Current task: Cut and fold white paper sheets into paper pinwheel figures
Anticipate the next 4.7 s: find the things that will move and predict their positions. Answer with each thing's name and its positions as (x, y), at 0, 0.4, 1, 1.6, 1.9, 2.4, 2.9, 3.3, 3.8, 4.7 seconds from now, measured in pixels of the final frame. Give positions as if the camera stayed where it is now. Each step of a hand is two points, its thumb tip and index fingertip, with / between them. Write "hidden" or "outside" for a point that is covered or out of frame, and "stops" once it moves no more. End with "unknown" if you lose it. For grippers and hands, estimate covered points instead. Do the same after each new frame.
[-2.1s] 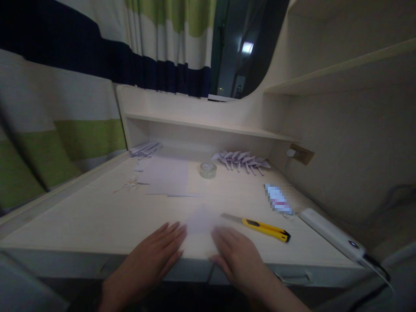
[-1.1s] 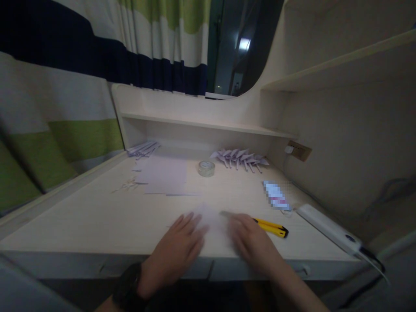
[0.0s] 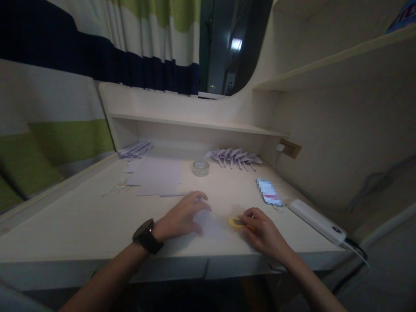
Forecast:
yellow utility knife: (244, 224) (245, 223) (239, 229) (238, 231) (237, 231) (235, 231) (234, 231) (235, 231) (232, 226) (233, 225)
left hand: (205, 233)/(211, 213) (203, 220)/(205, 224) (203, 208)/(210, 200) (208, 226)/(215, 215) unknown
right hand: (244, 228)/(236, 219) (246, 228)/(237, 218) (236, 231)/(232, 228) (234, 233)/(228, 226) (234, 235)/(227, 228) (225, 238)/(217, 228) (223, 238)/(216, 230) (226, 234)/(221, 231) (224, 228)/(219, 227) (225, 226)/(220, 227)

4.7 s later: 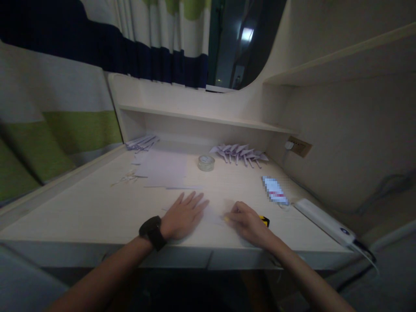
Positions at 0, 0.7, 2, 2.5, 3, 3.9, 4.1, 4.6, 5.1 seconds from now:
yellow utility knife: (238, 219) (240, 220) (248, 220) (249, 219) (245, 209) (244, 209) (241, 212) (242, 211) (235, 211)
folded white paper triangle: hidden (204, 213) (205, 214) (205, 212) (202, 209) (192, 197) (192, 198) (192, 198) (199, 198)
right hand: (229, 221)/(224, 221) (231, 221)/(226, 222) (238, 223)/(233, 223) (241, 223)/(235, 222) (239, 209)/(231, 205) (238, 211)/(234, 200) (235, 211)/(231, 201) (235, 210)/(232, 199) (227, 210)/(223, 205)

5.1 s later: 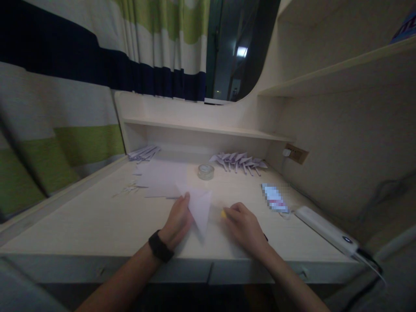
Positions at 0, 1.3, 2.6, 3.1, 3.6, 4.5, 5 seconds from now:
yellow utility knife: (234, 220) (237, 223) (240, 230) (240, 231) (238, 232) (240, 230) (238, 223)
folded white paper triangle: (198, 207) (204, 217) (207, 222) stops
left hand: (193, 193)/(197, 193) (206, 230)/(210, 202) (213, 226)/(218, 213) (213, 226)/(217, 212) (213, 225)/(212, 209) (209, 220)/(211, 208) (210, 221)/(211, 208)
right hand: (227, 219)/(222, 214) (228, 225)/(225, 222) (232, 229)/(228, 230) (232, 231)/(227, 230) (231, 237)/(223, 232) (231, 230)/(227, 230) (230, 224)/(225, 225)

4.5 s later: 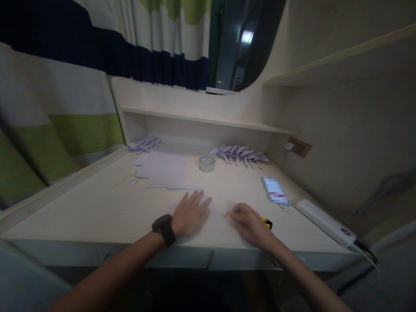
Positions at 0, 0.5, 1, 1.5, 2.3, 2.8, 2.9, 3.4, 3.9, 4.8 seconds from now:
yellow utility knife: (240, 220) (238, 214) (238, 213) (243, 212) (252, 202) (244, 187) (244, 188) (233, 185) (234, 173) (266, 209)
folded white paper triangle: (207, 212) (208, 213) (208, 213) (207, 212) (205, 211) (203, 210) (202, 210) (194, 204) (194, 204) (206, 205)
right hand: (232, 221)/(227, 220) (230, 215)/(225, 215) (231, 216)/(227, 216) (235, 216)/(231, 216) (245, 204)/(243, 199) (237, 185)/(242, 186) (237, 186)/(245, 188) (226, 190)/(222, 185) (234, 188)/(235, 192) (238, 209)/(236, 210)

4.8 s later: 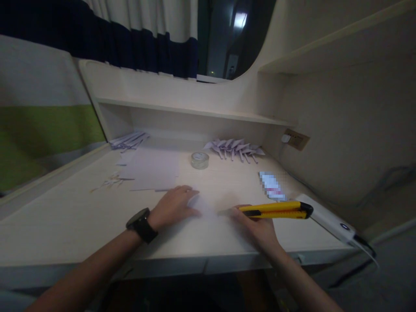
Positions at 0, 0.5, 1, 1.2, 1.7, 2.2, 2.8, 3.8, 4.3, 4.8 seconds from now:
yellow utility knife: (265, 211) (264, 213) (264, 215) (264, 215) (265, 216) (267, 218) (268, 218) (269, 222) stops
folded white paper triangle: (200, 207) (199, 209) (197, 208) (192, 211) (182, 220) (188, 216) stops
left hand: (200, 214)/(199, 194) (200, 214)/(197, 203) (201, 210)/(199, 188) (200, 203)/(200, 177) (204, 213)/(211, 202) (210, 216)/(213, 216) (213, 217)/(215, 214) (215, 214)/(213, 215) stops
right hand: (235, 211)/(233, 211) (234, 213)/(233, 213) (233, 215)/(232, 214) (233, 214)/(232, 214) (234, 215)/(232, 215) (233, 217)/(232, 217) (233, 216)/(232, 216) (232, 218)/(231, 220) unknown

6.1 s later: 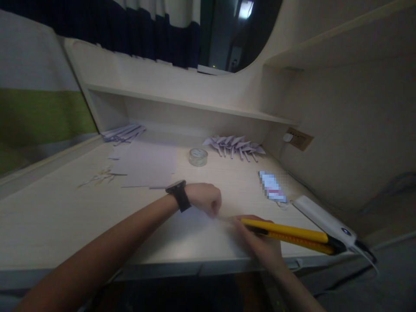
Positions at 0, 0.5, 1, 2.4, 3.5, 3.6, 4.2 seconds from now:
yellow utility knife: (280, 231) (308, 227) (274, 219) (271, 225) (271, 231) (270, 231) (271, 234)
folded white paper triangle: (186, 219) (190, 223) (200, 229) (202, 205) (207, 203) stops
left hand: (212, 216)/(214, 216) (211, 214)/(209, 212) (191, 249)/(198, 248) (199, 215)/(205, 198) (204, 220)/(212, 195) stops
right hand: (238, 219)/(238, 221) (273, 209)/(277, 205) (236, 216)/(235, 214) (233, 221)/(232, 222) (232, 225)/(230, 224) stops

